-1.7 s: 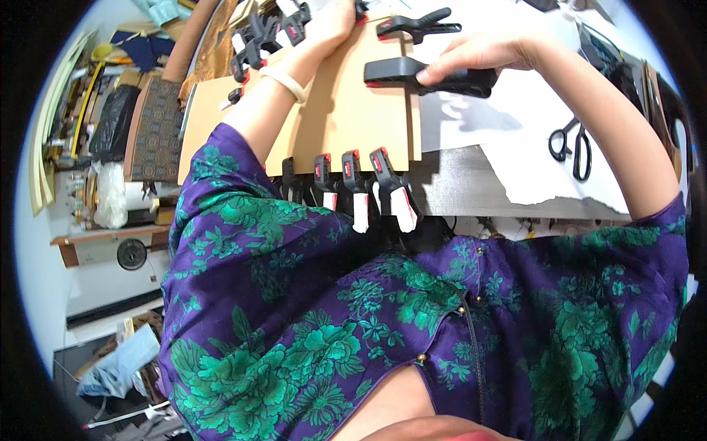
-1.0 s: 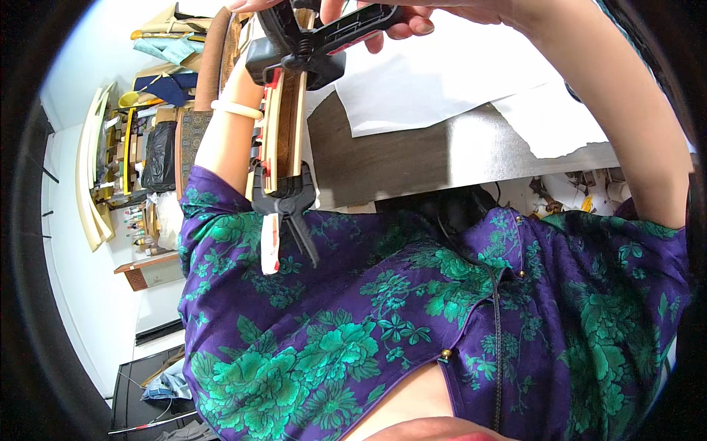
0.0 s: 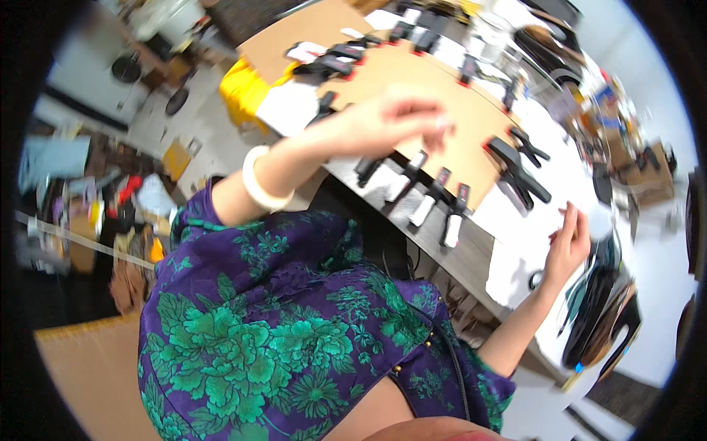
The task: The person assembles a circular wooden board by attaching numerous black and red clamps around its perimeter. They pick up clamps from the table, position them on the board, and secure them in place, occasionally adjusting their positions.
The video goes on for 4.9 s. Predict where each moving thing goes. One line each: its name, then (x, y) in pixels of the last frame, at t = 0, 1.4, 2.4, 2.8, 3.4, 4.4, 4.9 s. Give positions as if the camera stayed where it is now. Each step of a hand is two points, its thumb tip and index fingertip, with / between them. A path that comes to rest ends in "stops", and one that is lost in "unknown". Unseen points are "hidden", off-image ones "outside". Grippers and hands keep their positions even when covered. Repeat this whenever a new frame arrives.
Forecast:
black spring clamp with orange tips: hidden hidden hidden hidden hidden (228, 143) (519, 314)
red spring clamp: hidden hidden (284, 103) (287, 140) (294, 139) (247, 114) (544, 239)
cream foam block: hidden (281, 88) (255, 88) (255, 88) (255, 88) hidden hidden
left hand: (445, 126)/(452, 136) (305, 138)/(308, 139) (279, 133)/(262, 137) (296, 133)/(291, 139) (301, 132)/(299, 138) (242, 151)/(253, 112) (522, 310)/(548, 235)
right hand: (572, 210)/(567, 203) (283, 97)/(293, 91) (281, 101)/(283, 100) (300, 112)/(302, 114) (315, 122)/(326, 124) (262, 119)/(266, 100) (520, 325)/(549, 271)

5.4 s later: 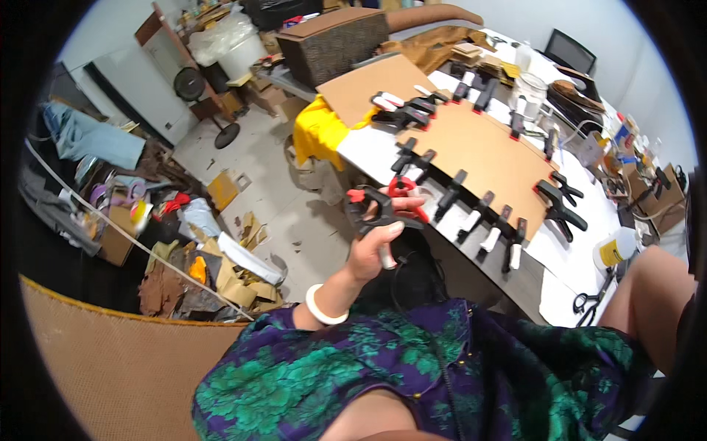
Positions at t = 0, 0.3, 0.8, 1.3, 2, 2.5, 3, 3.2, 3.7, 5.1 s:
black spring clamp with orange tips: (376, 209) (389, 199) (477, 239) (497, 287) (537, 229) (540, 226) (452, 255) stops
red spring clamp: (405, 193) (421, 180) (526, 188) (548, 262) (530, 188) (485, 178) (499, 217) (512, 212) (562, 228) (533, 197)
left hand: (394, 228)/(416, 198) (404, 220)/(426, 200) (494, 265)/(513, 191) (508, 314)/(535, 273) (499, 226)/(519, 191) (472, 195)/(481, 183) (491, 243)/(498, 198) (474, 234)/(480, 201) (476, 183)/(479, 194) (488, 170)/(482, 164)
right hand: (632, 164)/(628, 152) (634, 180)/(633, 170) (536, 297)/(534, 244) (499, 320)/(485, 310) (543, 250)/(549, 251) (541, 245)/(554, 242) (500, 230)/(483, 227) (515, 226)/(499, 217) (554, 239)/(547, 227) (532, 212)/(537, 207)

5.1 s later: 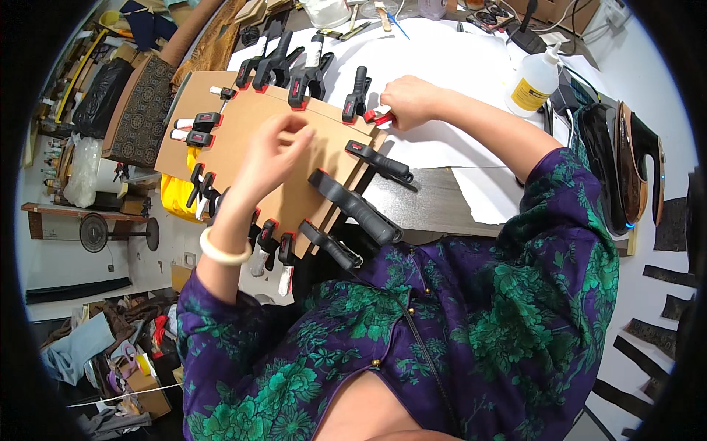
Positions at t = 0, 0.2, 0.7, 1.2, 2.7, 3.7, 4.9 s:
large clamped wooden board: (287, 165) (287, 165) (287, 165) (287, 165) (269, 161) (272, 163) (285, 142)
black spring clamp with red label: (356, 95) (356, 95) (356, 95) (344, 106) (256, 219) stops
left hand: (306, 136)/(301, 131) (324, 131)/(319, 121) (332, 145)/(329, 116) (333, 148)/(329, 115) (247, 218)/(261, 225) (250, 205)/(257, 213) (245, 135)/(229, 128)
right hand: (399, 122)/(401, 113) (390, 129)/(389, 121) (354, 64)/(375, 91) (343, 82)/(360, 99) (309, 45)/(320, 59) (312, 106)/(327, 106) (333, 141)/(341, 135)

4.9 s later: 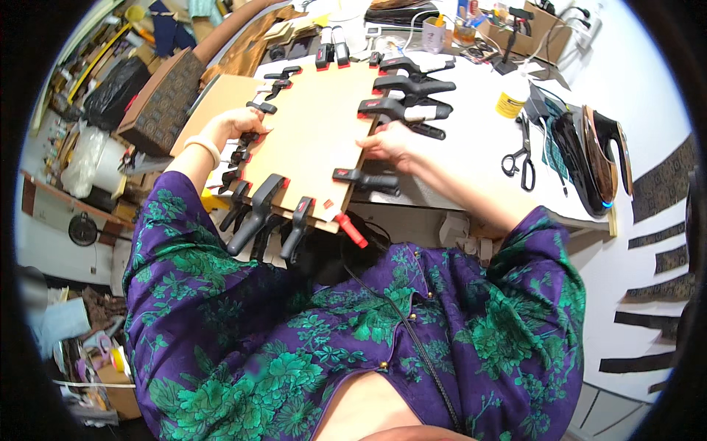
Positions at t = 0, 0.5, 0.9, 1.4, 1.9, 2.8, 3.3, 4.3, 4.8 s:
large clamped wooden board: (313, 138) (305, 137) (316, 116) (311, 120) (313, 132) (292, 115) (287, 116) (290, 117) (293, 116)
red spring clamp: (349, 228) (349, 228) (349, 228) (271, 237) (268, 238) (238, 188) (237, 184) (248, 175) (251, 172)
black spring clamp with red label: (366, 180) (366, 180) (366, 180) (366, 180) (366, 180) (366, 180) (366, 180) (302, 150) (303, 158)
black clamp with white taped handle: (340, 46) (340, 46) (340, 46) (367, 39) (382, 48) hidden hidden hidden hidden
left hand: (272, 133)/(259, 123) (283, 104)/(281, 100) (199, 204)/(214, 211) (248, 230)/(262, 224) (258, 233)/(264, 226) (225, 176)/(238, 171) (224, 170)/(236, 165) (239, 150)/(249, 155) (244, 149)/(255, 153)
right hand: (355, 140)/(361, 138) (324, 178)/(330, 184) (380, 36)/(396, 51) (381, 46)/(389, 63) (398, 51)/(401, 66) (465, 150)/(461, 148) (318, 113)/(313, 152) (295, 136)/(299, 161) (300, 147)/(308, 179)

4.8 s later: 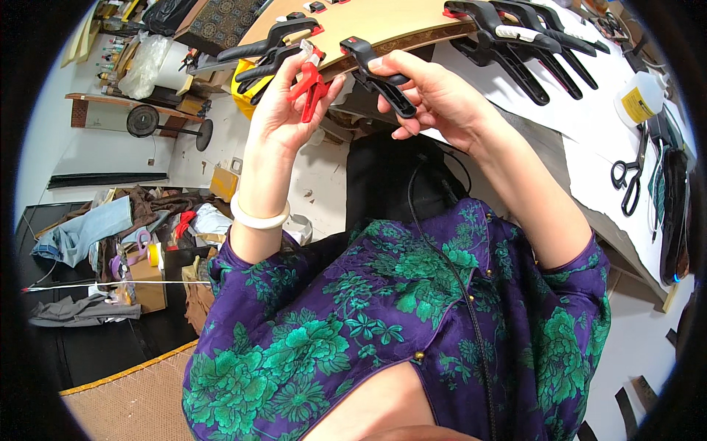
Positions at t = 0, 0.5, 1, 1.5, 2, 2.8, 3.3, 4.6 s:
large clamped wooden board: (376, 22) (373, 18) (369, 16) (372, 10) (367, 1) (354, 3) (354, 2) (388, 21)
red spring clamp: (309, 83) (306, 79) (296, 59) (304, 52) (283, 33) (298, 14) (294, 13) (352, 126)
black spring clamp with red label: (378, 75) (391, 28) stops
left hand: (301, 54)/(318, 60) (297, 49)/(315, 56) (284, 29)/(314, 34) (285, 24)/(315, 29) (264, 93)/(229, 59) (294, 44)/(286, 41) (296, 45)/(286, 44) (264, 104)/(255, 96)
right hand: (374, 61)/(381, 104) (439, 49)/(413, 104) (415, 34)/(410, 4) (389, 28)/(375, 3) (385, 17)/outside (389, 21)/outside (388, 22)/outside (345, 49)/(329, 41)

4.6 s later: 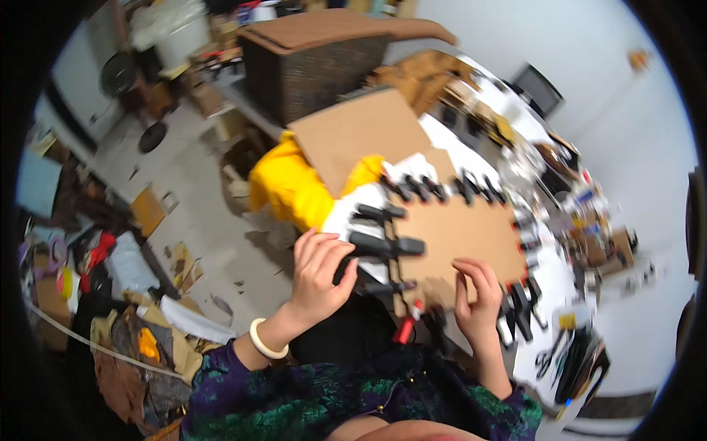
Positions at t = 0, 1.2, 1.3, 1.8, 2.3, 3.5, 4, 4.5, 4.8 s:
small clamped wooden board: hidden (246, 54) (246, 54) (244, 58) (207, 54) (308, 30) stops
small black spring clamp: hidden (228, 68) (228, 68) (220, 72) (210, 77) (225, 185) (398, 358) (450, 316) (449, 313)
left hand: (355, 262)/(352, 249) (163, 102)/(166, 104) (161, 91)/(163, 93) (186, 62)/(189, 65) (192, 68)/(200, 69) (274, 28)/(286, 34) (302, 43)/(307, 43) (410, 223)/(412, 234) (415, 234)/(418, 245)
right hand: (462, 277)/(461, 267) (235, 72)/(232, 79) (247, 73)/(243, 80) (242, 71)/(238, 75) (206, 65)/(218, 76) (210, 187)/(225, 187) (386, 349)/(385, 364) (447, 330)/(450, 337) (445, 325)/(448, 331)

